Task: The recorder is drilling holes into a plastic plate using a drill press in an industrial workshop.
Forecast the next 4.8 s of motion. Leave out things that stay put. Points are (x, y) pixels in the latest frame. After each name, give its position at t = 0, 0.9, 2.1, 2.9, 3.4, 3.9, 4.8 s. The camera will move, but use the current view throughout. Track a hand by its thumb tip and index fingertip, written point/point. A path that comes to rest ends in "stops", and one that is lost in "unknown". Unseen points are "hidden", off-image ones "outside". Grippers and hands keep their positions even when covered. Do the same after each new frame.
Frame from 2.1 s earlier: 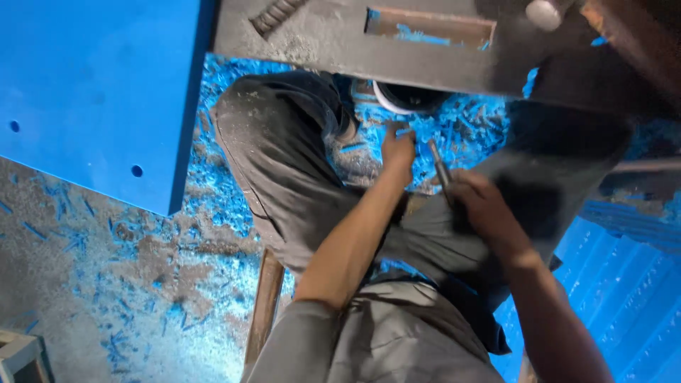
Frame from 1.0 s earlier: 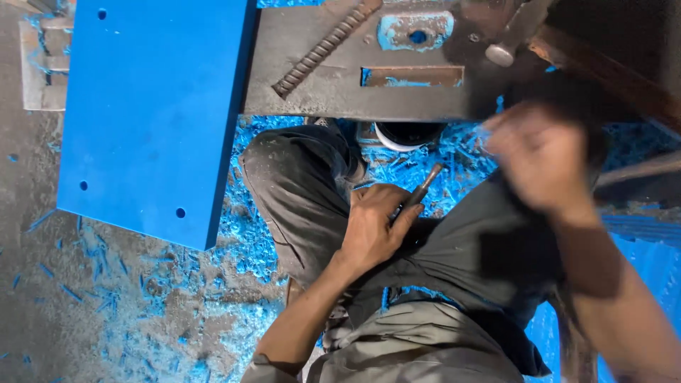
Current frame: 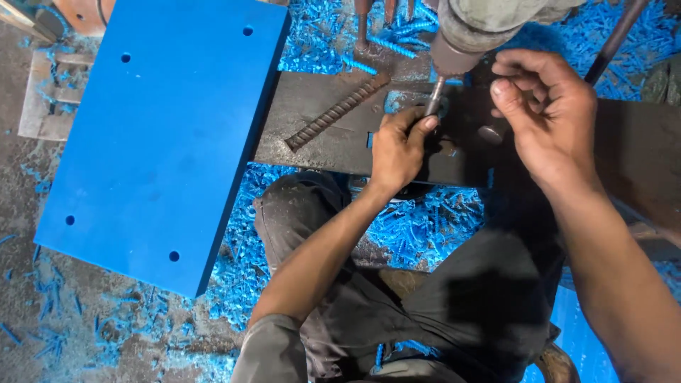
drill press chuck: (454, 55) (452, 60) (461, 70) (445, 67) (454, 71) (445, 80) (452, 69)
left hand: (433, 120)/(428, 112) (438, 111)/(429, 99) (445, 100)/(435, 83) (443, 97)/(436, 85) (439, 101)/(438, 88) (445, 105)/(443, 89) (441, 101)/(448, 84)
right hand: (494, 86)/(503, 65) (526, 40)/(503, 53) (541, 69)/(510, 60) (439, 105)/(475, 46) (433, 69)/(443, 35) (440, 99)/(433, 48) (433, 111)/(436, 52)

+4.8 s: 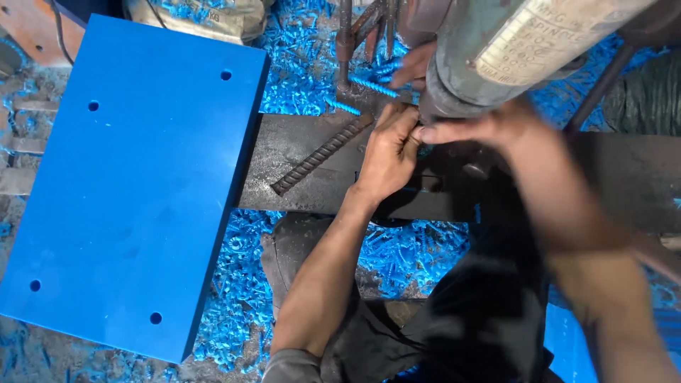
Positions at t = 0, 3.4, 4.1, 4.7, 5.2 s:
ribbed steel rebar rod: (322, 154) (322, 154) (377, 216) (469, 209) (470, 208)
wooden-handled hammer: (487, 165) hidden (546, 171) (557, 298) (536, 342)
drill press chuck: (436, 109) (437, 137) (482, 118) stops
left hand: (422, 132)/(428, 116) (446, 152)/(427, 101) (381, 212)/(370, 218) (476, 209)/(462, 208) (479, 207)/(459, 207)
right hand: (420, 150)/(420, 92) (479, 178)/(486, 139) (525, 186)/(555, 165) (524, 297)/(557, 282) (508, 345)/(531, 316)

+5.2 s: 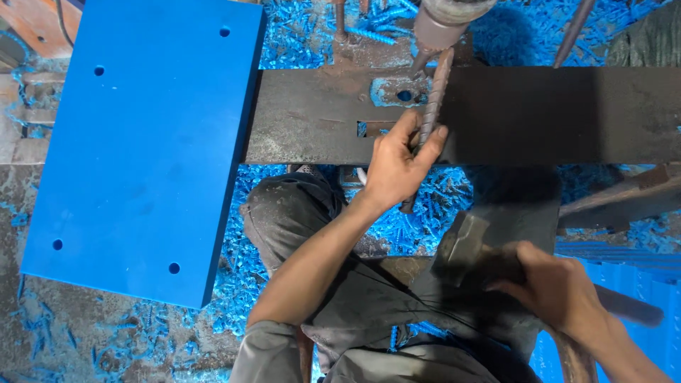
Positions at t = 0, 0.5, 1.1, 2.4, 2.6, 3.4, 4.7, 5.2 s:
ribbed steel rebar rod: (428, 128) (439, 118) (433, 128) (443, 111) (432, 129) (427, 126) (425, 130) (430, 122)
wooden-handled hammer: (511, 268) (474, 257) (492, 278) (506, 255) (505, 261) (478, 275) (477, 274) (480, 255)
left hand: (443, 133)/(426, 138) (455, 119)/(432, 130) (448, 132)/(427, 141) (461, 113)/(442, 114) (448, 132)/(428, 135) (442, 128)/(423, 134) (441, 128)/(423, 130) (443, 123)/(425, 127)
right hand: (492, 284)/(515, 255) (458, 276)/(472, 256) (468, 292)/(486, 262) (480, 263)/(489, 244) (480, 275)/(506, 255) (463, 295)/(465, 264) (463, 292)/(471, 260) (457, 272)/(476, 248)

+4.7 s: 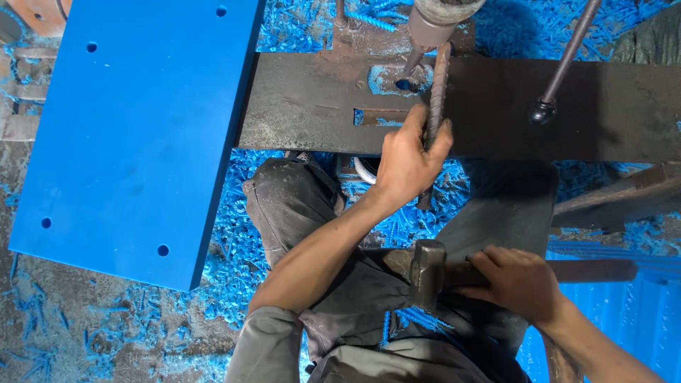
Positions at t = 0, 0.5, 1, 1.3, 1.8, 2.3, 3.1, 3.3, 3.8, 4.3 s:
ribbed steel rebar rod: (433, 126) (438, 118) (435, 125) (435, 123) (449, 117) (397, 234) hidden hidden hidden hidden
wooden-handled hammer: (481, 274) (484, 255) (482, 281) (484, 281) (481, 234) (507, 280) (527, 243) (504, 232) hidden hidden
left hand: (450, 124)/(431, 126) (452, 119)/(433, 123) (451, 128)/(433, 127) (449, 123)/(432, 125) (464, 101)/(448, 95) (410, 233)/(404, 233) (395, 166)/(391, 159) (400, 173)/(399, 170) (420, 205)/(416, 195) (520, 376)/(511, 334)
right hand: (466, 292)/(475, 260) (460, 272)/(481, 248) (468, 301)/(472, 263) (470, 298)/(475, 264) (465, 268)/(488, 252) (496, 299)/(513, 278) (512, 231)/(512, 239) (493, 200)/(493, 198) (492, 216)/(484, 203) (568, 176)/(566, 176)

